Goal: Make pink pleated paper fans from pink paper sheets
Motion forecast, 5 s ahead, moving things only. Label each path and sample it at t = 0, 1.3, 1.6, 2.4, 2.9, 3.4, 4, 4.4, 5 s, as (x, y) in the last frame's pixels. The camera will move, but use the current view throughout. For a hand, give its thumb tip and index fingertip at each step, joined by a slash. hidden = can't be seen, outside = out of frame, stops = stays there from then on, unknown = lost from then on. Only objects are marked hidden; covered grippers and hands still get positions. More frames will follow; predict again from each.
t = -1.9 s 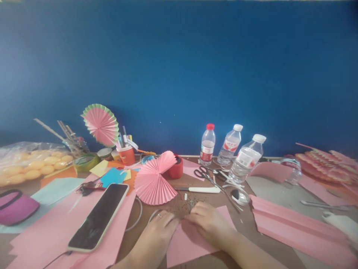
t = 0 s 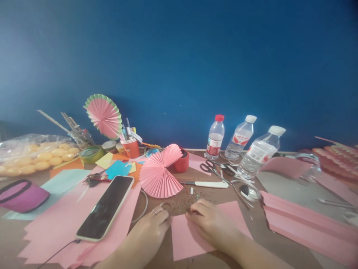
left hand: (159, 228)/(167, 229) (177, 252)/(182, 219) (181, 252)/(182, 219) (186, 226)/(195, 213) (190, 228)/(199, 215) (189, 224)/(200, 211) (183, 225)/(196, 212) (186, 227)/(198, 212) (196, 225)/(207, 216)
right hand: (194, 217)/(189, 219) (206, 212)/(197, 209) (204, 213)/(201, 213) (213, 209)/(211, 211) (211, 211)/(216, 215) (225, 207)/(219, 208) (226, 207)/(225, 211) (233, 205)/(223, 197) (229, 212)/(226, 220)

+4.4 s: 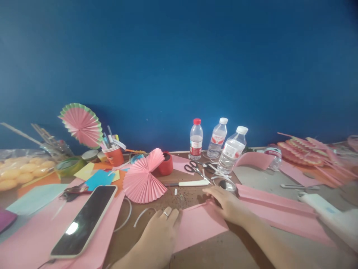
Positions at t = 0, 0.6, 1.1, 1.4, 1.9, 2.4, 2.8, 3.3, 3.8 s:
pink paper sheet: (193, 226) (185, 231) (186, 231) (187, 231) (186, 230) (186, 231) (186, 231) (185, 233) (184, 234)
left hand: (170, 228)/(182, 212) (179, 225)/(190, 215) (179, 233)/(193, 212) (182, 233)/(194, 214) (181, 235)/(195, 212) (183, 232)/(191, 218) (173, 215)/(180, 217) (164, 217)/(170, 219) (162, 217)/(169, 219)
right hand: (211, 200)/(203, 194) (208, 208)/(207, 215) (206, 213)/(196, 212) (207, 210)/(198, 208) (213, 217)/(205, 213) (208, 209)/(210, 213) (202, 210)/(202, 213) (206, 214)/(205, 218) (213, 216)/(209, 218)

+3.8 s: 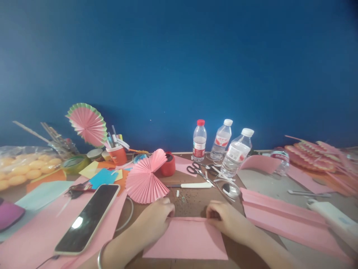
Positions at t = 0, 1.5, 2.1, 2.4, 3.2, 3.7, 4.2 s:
pink paper sheet: (186, 237) (187, 235) (187, 233) (191, 228) (192, 231) stops
left hand: (164, 218)/(171, 221) (172, 217)/(177, 218) (172, 215)/(176, 216) (169, 212)/(174, 213) (168, 212)/(175, 218) (169, 217)/(172, 221) (174, 225)/(186, 218)
right hand: (215, 220)/(211, 221) (213, 216)/(211, 219) (216, 210)/(214, 215) (217, 205)/(214, 210) (214, 211)/(211, 215) (214, 211)/(212, 220) (210, 218)/(197, 214)

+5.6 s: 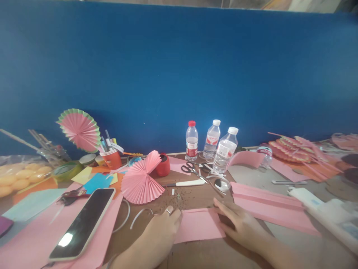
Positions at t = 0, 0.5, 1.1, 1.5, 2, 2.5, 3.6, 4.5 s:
pink paper sheet: (189, 226) (187, 226) (183, 228) (187, 230) (185, 221) stops
left hand: (167, 227)/(179, 219) (169, 227)/(182, 218) (152, 228)/(160, 222) (178, 212)/(180, 215) (172, 206)/(178, 209) (166, 213)/(172, 217) (146, 225)/(159, 220) (148, 232)/(167, 214)
right hand: (224, 220)/(215, 200) (205, 211)/(199, 208) (206, 214)/(206, 220) (200, 207)/(199, 212) (195, 202)/(192, 206) (197, 204)/(200, 212) (205, 203)/(202, 207) (208, 205)/(205, 207)

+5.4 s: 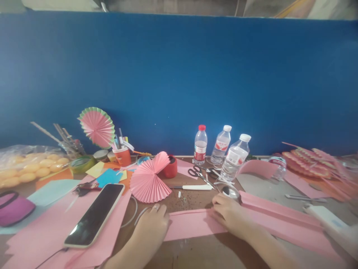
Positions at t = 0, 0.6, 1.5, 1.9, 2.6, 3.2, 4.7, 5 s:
right hand: (211, 210)/(216, 216) (197, 208)/(195, 213) (207, 223)/(200, 220) (225, 225)/(216, 222) (204, 215)/(204, 217) (208, 229)/(194, 218) (216, 222)/(213, 229) (210, 235)/(193, 219)

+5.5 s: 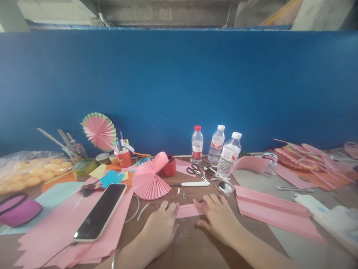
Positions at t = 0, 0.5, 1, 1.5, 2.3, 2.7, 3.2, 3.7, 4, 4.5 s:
left hand: (174, 223)/(179, 206) (166, 219)/(167, 215) (166, 209)/(169, 211) (166, 218)/(172, 217) (163, 228)/(172, 215) (174, 212)/(172, 216) (170, 211)/(175, 215) (166, 226)/(177, 218) (156, 228)/(167, 219) (175, 211)/(174, 213)
right hand: (197, 223)/(194, 201) (211, 205)/(210, 211) (215, 205)/(211, 203) (217, 213)/(209, 215) (221, 208)/(219, 213) (204, 204)/(203, 207) (202, 209)/(201, 215) (199, 230)/(195, 210) (219, 218)/(212, 211) (200, 208)/(198, 210)

